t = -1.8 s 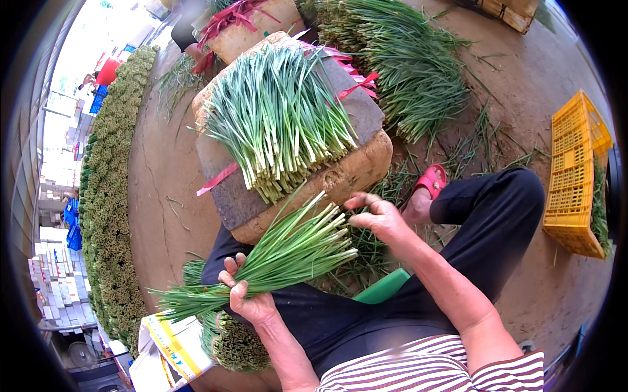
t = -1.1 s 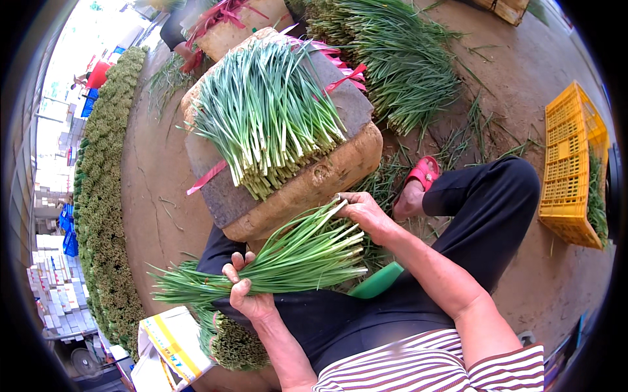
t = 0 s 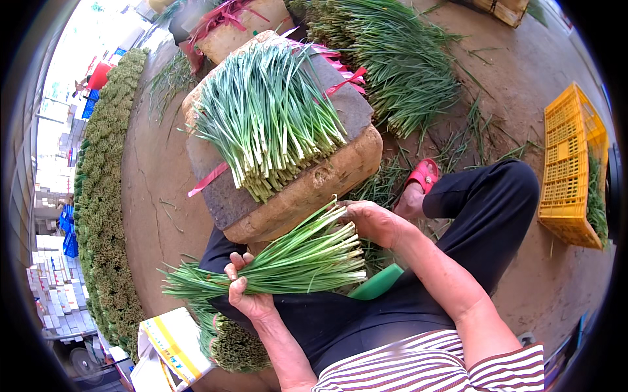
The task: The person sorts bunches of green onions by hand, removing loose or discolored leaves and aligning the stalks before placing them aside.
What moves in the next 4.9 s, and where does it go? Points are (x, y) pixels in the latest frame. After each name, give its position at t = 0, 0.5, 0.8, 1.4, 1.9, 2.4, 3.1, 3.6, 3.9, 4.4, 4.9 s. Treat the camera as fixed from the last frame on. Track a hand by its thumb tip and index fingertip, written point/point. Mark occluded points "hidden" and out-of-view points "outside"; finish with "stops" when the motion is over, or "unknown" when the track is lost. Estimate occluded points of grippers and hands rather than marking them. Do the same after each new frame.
loose green onion leaf: hidden hidden hidden hidden (309, 225) (369, 161) hidden hidden hidden hidden hidden
left hand: (245, 283)/(234, 280) (242, 284)/(231, 281) (245, 284)/(235, 280) (240, 284)/(229, 280) (243, 284)/(231, 277) (229, 280)/(220, 279) (252, 270)/(242, 268) (244, 271)/(235, 271) (240, 271)/(233, 272) (233, 273)/(226, 274) (243, 273)/(235, 272)
right hand: (336, 216)/(326, 218) (367, 172)/(358, 176) (334, 206)/(335, 213) (345, 193)/(341, 197) (339, 198)/(336, 215) (398, 150)/(397, 139) (336, 201)/(335, 202) (317, 227)/(325, 213) (309, 253)/(313, 252) (358, 193)/(358, 173) (320, 218)/(314, 210)

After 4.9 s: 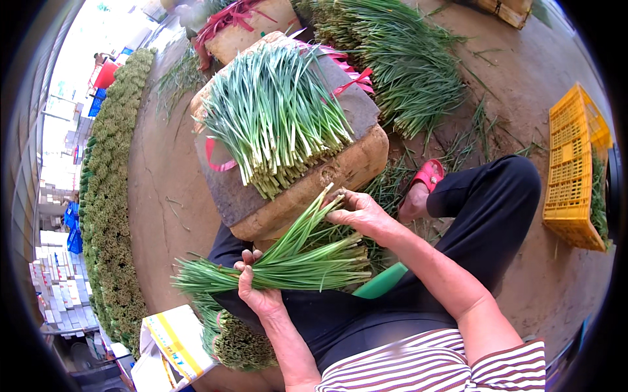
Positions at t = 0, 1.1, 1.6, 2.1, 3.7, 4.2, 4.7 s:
bunch of green onions: (277, 268) (275, 266) (276, 268) (276, 264) (271, 263) (264, 268) (265, 276)
left hand: (248, 269)/(241, 268) (243, 266)/(240, 263) (250, 264)/(246, 263) (247, 263)/(242, 264) (241, 267)/(237, 266) (218, 283)/(217, 276) (218, 285)/(217, 278)
right hand: (326, 216)/(320, 207) (338, 221)/(332, 217) (349, 205)/(341, 201) (347, 202)/(343, 203) (345, 201)/(341, 203) (361, 194)/(355, 188) (321, 232)/(317, 220)

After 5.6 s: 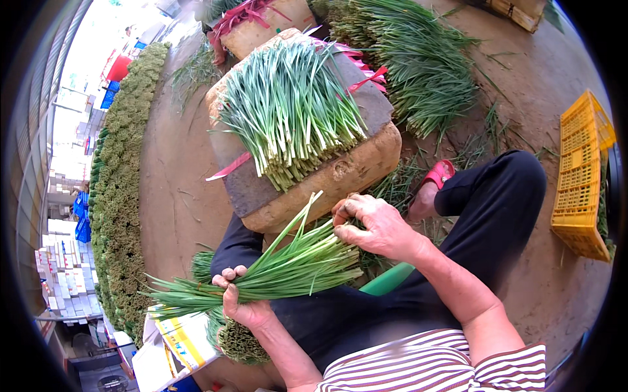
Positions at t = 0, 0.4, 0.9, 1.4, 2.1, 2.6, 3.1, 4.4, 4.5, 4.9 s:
left hand: (232, 287)/(224, 285) (234, 292)/(225, 288) (225, 287)/(220, 283) (228, 285)/(223, 280) (227, 284)/(222, 279) (226, 282)/(224, 275) (229, 281)/(226, 280) (216, 290)/(215, 280) (216, 290)/(214, 282) (221, 293)/(215, 291)
right hand: (340, 229)/(341, 221) (341, 228)/(342, 225) (343, 234)/(325, 222) (342, 236)/(330, 235) (342, 241)/(325, 228) (350, 204)/(345, 206) (333, 239)/(327, 234) (335, 223)/(328, 227) (343, 213)/(338, 218) (324, 245)/(324, 236)

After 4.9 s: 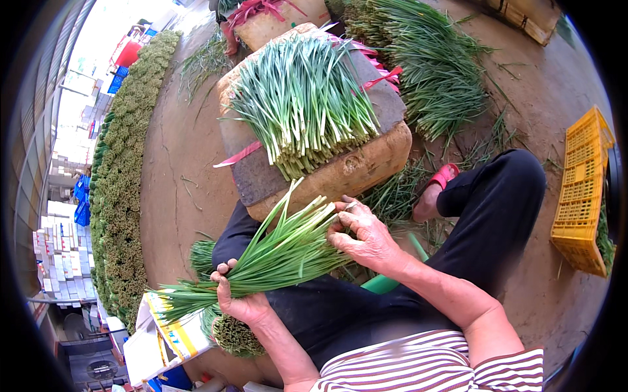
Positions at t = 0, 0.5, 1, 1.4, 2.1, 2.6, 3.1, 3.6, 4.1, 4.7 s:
bunch of green onions: (263, 268) (267, 260) (264, 259) (266, 261) (265, 260) (254, 261) (258, 265) (258, 261) (253, 272) (243, 279)
left hand: (222, 281)/(217, 279) (221, 275)/(219, 271) (221, 276)/(219, 272) (231, 275)/(224, 274) (236, 272)/(225, 270) (217, 278)/(210, 277) (221, 281)/(214, 278) (215, 281)/(213, 274) (213, 287)/(209, 280) (233, 281)/(225, 274)
right hand: (331, 238)/(332, 229) (365, 192)/(361, 199) (332, 232)/(335, 223) (332, 218)/(329, 221) (308, 294)/(311, 288) (366, 219)/(374, 215) (344, 223)/(344, 217) (351, 217)/(347, 218) (361, 209)/(353, 191) (353, 210)/(347, 192)

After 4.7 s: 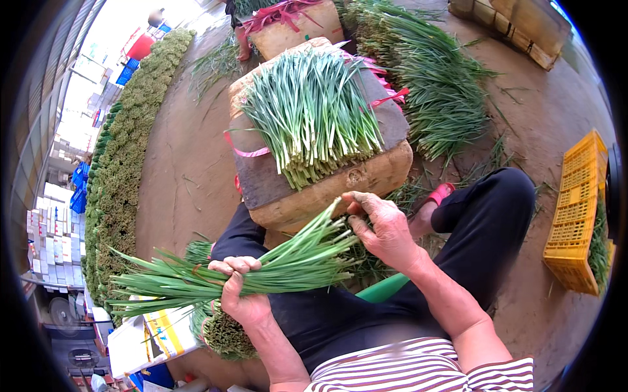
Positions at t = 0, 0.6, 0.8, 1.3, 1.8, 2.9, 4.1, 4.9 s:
bunch of green onions: (245, 276) (232, 281) (243, 268) (294, 207) (366, 206) (405, 198) (431, 211) (432, 209)
left hand: (235, 277)/(228, 270) (236, 275)/(223, 270) (277, 260)/(262, 256) (352, 222)/(338, 205) (360, 228)/(355, 211) (407, 227)/(373, 185) (326, 251)/(321, 254) (319, 251)/(317, 244)
right hand: (355, 219)/(350, 202) (346, 242)/(344, 201) (326, 279)/(320, 220) (339, 254)/(340, 214) (345, 241)/(345, 227) (392, 198)/(390, 189) (498, 173)/(488, 185) (502, 165)/(496, 174)

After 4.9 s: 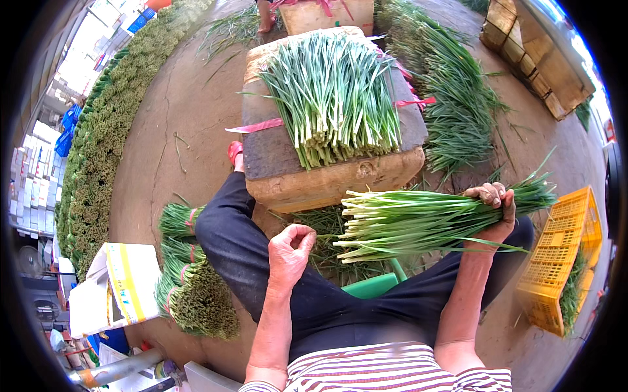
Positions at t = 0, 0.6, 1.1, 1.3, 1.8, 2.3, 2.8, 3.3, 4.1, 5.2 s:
bunch of green onions: (440, 218) (429, 223) (429, 221) (430, 219) (427, 214) (409, 204) (266, 205) (270, 215) (244, 209) (250, 212)
left hand: (315, 236)/(314, 229) (323, 230)/(324, 227) (300, 224)/(303, 225) (307, 226)/(307, 221) (367, 255)/(335, 202) (385, 247)/(363, 198) (293, 202)/(279, 178) (248, 211)/(252, 181) (217, 204)/(217, 188) (235, 205)/(235, 189)
right hand: (512, 192)/(505, 199) (496, 189)/(488, 197) (493, 188)/(485, 194) (486, 186)/(478, 192) (465, 183)/(458, 189) (397, 195)/(396, 196) (397, 186)/(392, 157) (374, 190)/(353, 181) (340, 240)/(340, 229) (337, 228)/(341, 224)

